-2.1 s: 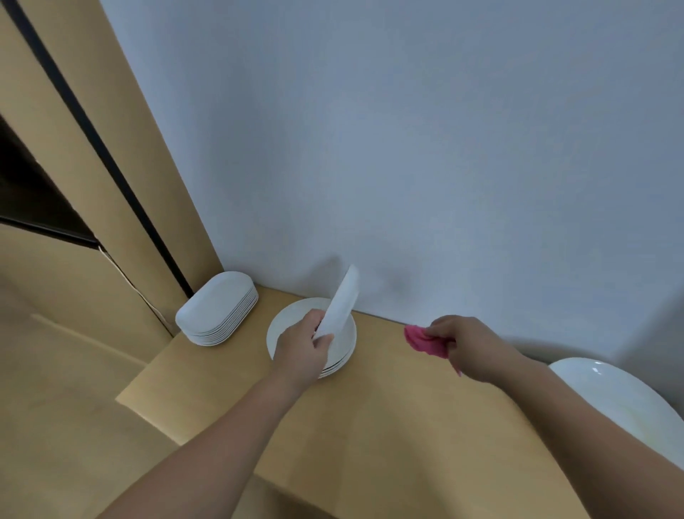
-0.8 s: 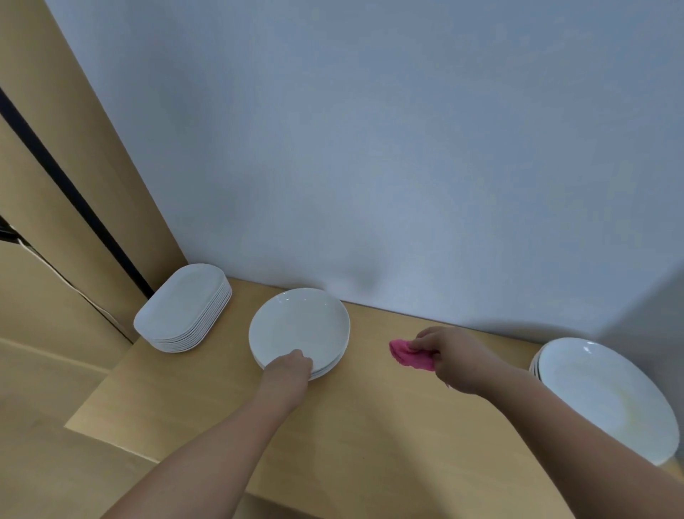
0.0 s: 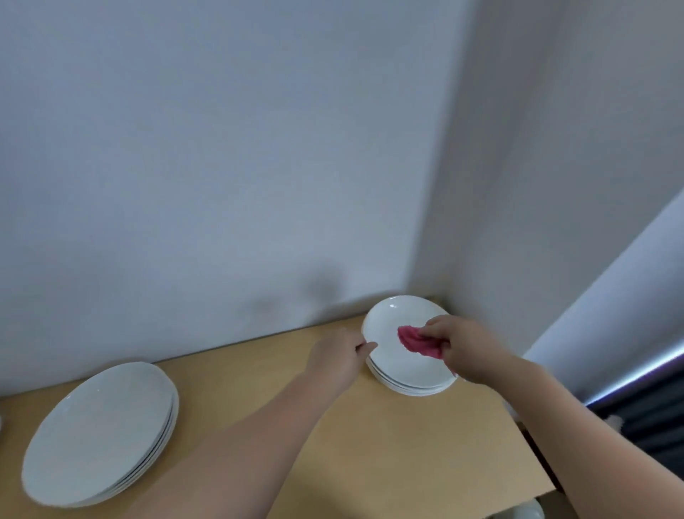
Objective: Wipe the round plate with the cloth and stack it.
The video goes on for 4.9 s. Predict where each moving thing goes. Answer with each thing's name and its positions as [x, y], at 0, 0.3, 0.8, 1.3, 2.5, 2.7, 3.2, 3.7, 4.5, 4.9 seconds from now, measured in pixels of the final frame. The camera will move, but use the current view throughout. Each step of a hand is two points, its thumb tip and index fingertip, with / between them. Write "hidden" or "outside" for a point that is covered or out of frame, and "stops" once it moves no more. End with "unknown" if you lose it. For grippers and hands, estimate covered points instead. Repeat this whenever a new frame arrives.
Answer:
pink cloth: [419, 341] [447, 342] [442, 341] [452, 345] [368, 326] [341, 351] [298, 380] [269, 383] [259, 437] [271, 441]
round white plate: [410, 341] [415, 340] [416, 341] [420, 335] [310, 384] [283, 408] [287, 417] stops
left hand: [369, 341]/[353, 361] [371, 340]/[364, 349] [372, 348]/[369, 360] [371, 349]/[374, 348] [260, 423]/[274, 404] [236, 452]/[248, 428] [240, 461]/[250, 453] [240, 461]/[258, 440] [236, 441]/[250, 444] [232, 441]/[245, 434]
right hand: [432, 341]/[421, 354] [462, 345]/[442, 342] [462, 341]/[435, 336] [468, 344]/[443, 339] [391, 322]/[359, 319] [359, 350]/[328, 342] [318, 377]/[289, 374] [279, 410]/[256, 382] [260, 450]/[250, 432] [261, 461]/[264, 478]

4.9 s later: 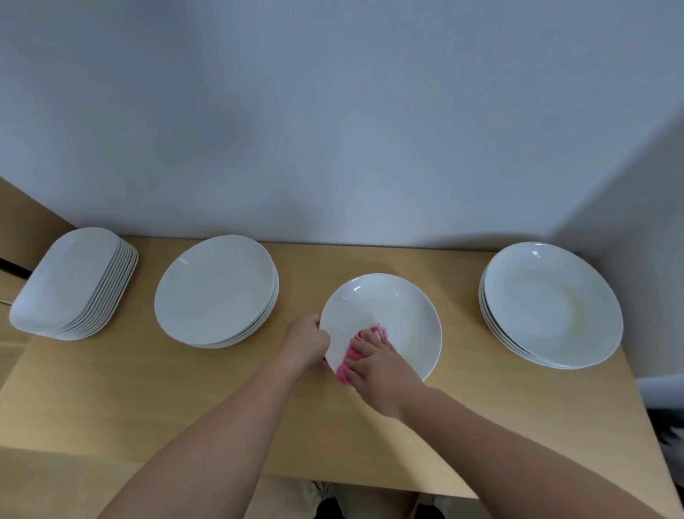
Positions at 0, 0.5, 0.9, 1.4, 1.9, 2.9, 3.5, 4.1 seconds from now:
pink cloth: [358, 352] [390, 344] [407, 315] [363, 289] [358, 333] [427, 313] [454, 304] [475, 256]
round white plate: [381, 332] [381, 334] [378, 335] [380, 335] [380, 335] [381, 335] [379, 330] [413, 305]
left hand: [320, 338]/[332, 336] [328, 346]/[338, 345] [323, 345]/[341, 338] [321, 342]/[337, 337] [322, 342]/[337, 339] [405, 384]/[392, 366] [382, 386]/[399, 354] [396, 300]/[406, 297]
right hand: [347, 367]/[345, 381] [372, 373]/[373, 362] [409, 340]/[395, 309] [372, 307]/[346, 302] [379, 347]/[340, 326] [436, 320]/[409, 315] [463, 312]/[436, 304] [488, 270]/[459, 253]

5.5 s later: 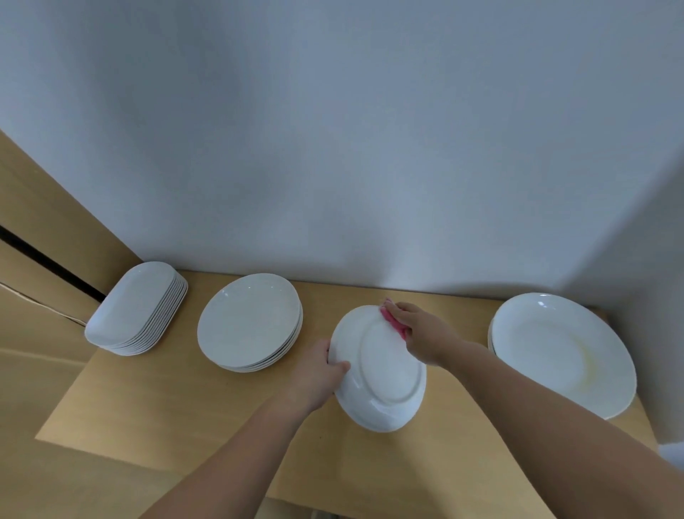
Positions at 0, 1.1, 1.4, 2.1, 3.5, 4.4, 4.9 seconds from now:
pink cloth: [394, 319] [371, 362] [381, 385] [408, 335] [434, 392] [338, 294] [308, 299]
round white plate: [377, 368] [390, 371] [396, 371] [386, 367] [393, 357] [272, 271] [243, 308]
left hand: [347, 362]/[341, 348] [350, 366]/[353, 371] [356, 361]/[359, 367] [356, 365]/[349, 362] [370, 352]/[364, 349] [239, 308]/[239, 293] [220, 351]/[236, 339]
right hand: [406, 326]/[382, 302] [383, 392]/[357, 359] [401, 419]/[367, 397] [427, 352]/[400, 334] [455, 406]/[423, 393] [358, 303]/[327, 294] [323, 306]/[297, 299]

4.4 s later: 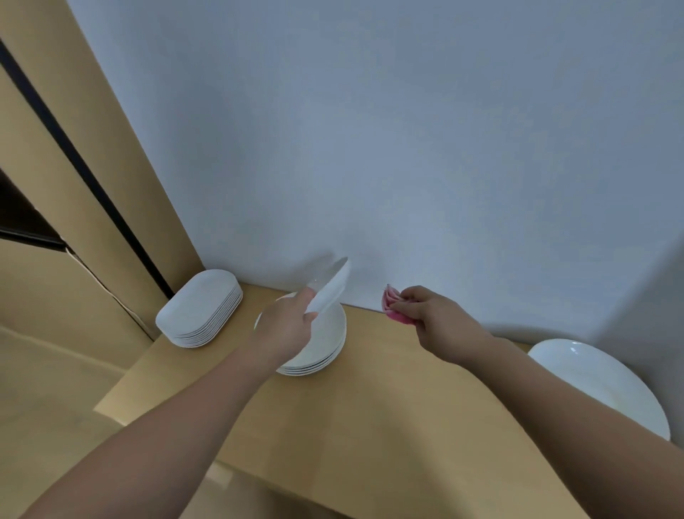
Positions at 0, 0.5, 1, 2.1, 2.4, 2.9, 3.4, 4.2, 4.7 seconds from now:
pink cloth: [395, 306] [366, 309] [371, 321] [656, 409] [661, 405] [662, 397] [595, 364] [453, 379] [431, 369]
round white plate: [326, 288] [291, 320] [301, 331] [288, 330] stops
round white plate: [601, 391] [601, 391] [601, 391] [593, 395] [596, 396] [601, 396] [523, 381] [444, 407] [446, 408]
left hand: [312, 306]/[312, 294] [280, 347]/[293, 339] [293, 363]/[305, 363] [532, 381]/[522, 387] [524, 386]/[529, 387] [532, 381]/[532, 373] [456, 368]/[460, 357] [387, 399]/[393, 389] [386, 404]/[401, 393]
right hand: [412, 315]/[386, 304] [379, 316]/[356, 307] [380, 328]/[362, 322] [669, 428]/[640, 405] [677, 423]/[642, 401] [683, 418]/[646, 393] [617, 379]/[585, 357] [464, 390]/[442, 373] [433, 396]/[420, 358]

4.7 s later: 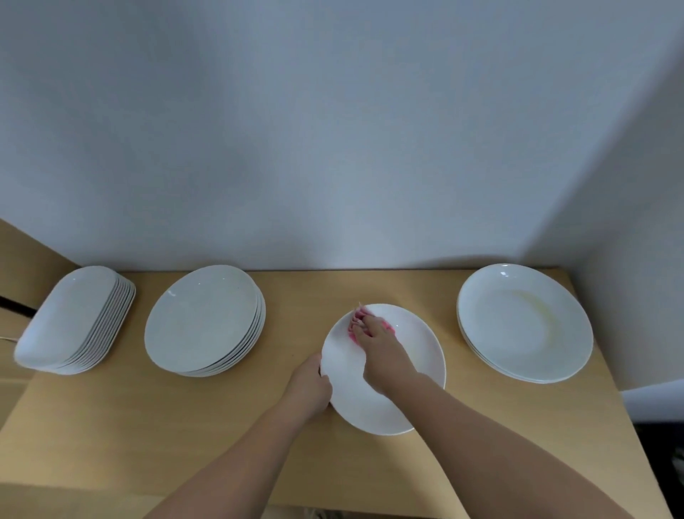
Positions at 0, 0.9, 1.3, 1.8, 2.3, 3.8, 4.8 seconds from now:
pink cloth: [367, 324] [360, 405] [415, 394] [388, 333] [372, 383] [489, 358] [435, 300]
round white plate: [383, 369] [386, 367] [386, 369] [386, 368] [386, 367] [401, 381] [418, 376]
left hand: [322, 377]/[337, 359] [319, 363]/[332, 360] [321, 364]/[335, 339] [321, 366]/[334, 343] [326, 364]/[338, 340] [421, 411]/[419, 370] [363, 324]/[368, 337]
right hand: [372, 353]/[353, 315] [364, 415]/[348, 411] [436, 391]/[418, 401] [397, 345]/[372, 325] [386, 399]/[362, 393] [516, 369]/[483, 372] [469, 313]/[425, 310]

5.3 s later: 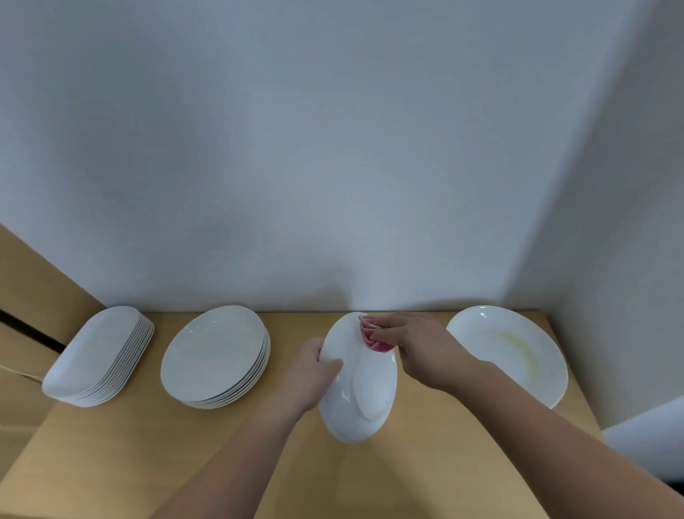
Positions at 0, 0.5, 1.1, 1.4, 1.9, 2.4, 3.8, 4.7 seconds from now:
pink cloth: [375, 334] [319, 342] [367, 347] [377, 365] [380, 351] [343, 378] [380, 424] [387, 349]
round white plate: [358, 377] [344, 384] [338, 388] [337, 391] [342, 384] [343, 385] [344, 383] [341, 370]
left hand: [338, 362]/[344, 356] [318, 375]/[322, 352] [307, 381]/[296, 368] [306, 384]/[296, 375] [314, 382]/[301, 374] [318, 384]/[311, 378] [323, 386]/[304, 381] [324, 369]/[321, 359]
right hand: [402, 345]/[367, 341] [347, 354]/[307, 340] [373, 349]/[358, 332] [374, 361]/[366, 347] [382, 359]/[368, 345] [360, 396]/[330, 379] [389, 433]/[373, 407] [397, 371]/[377, 352]

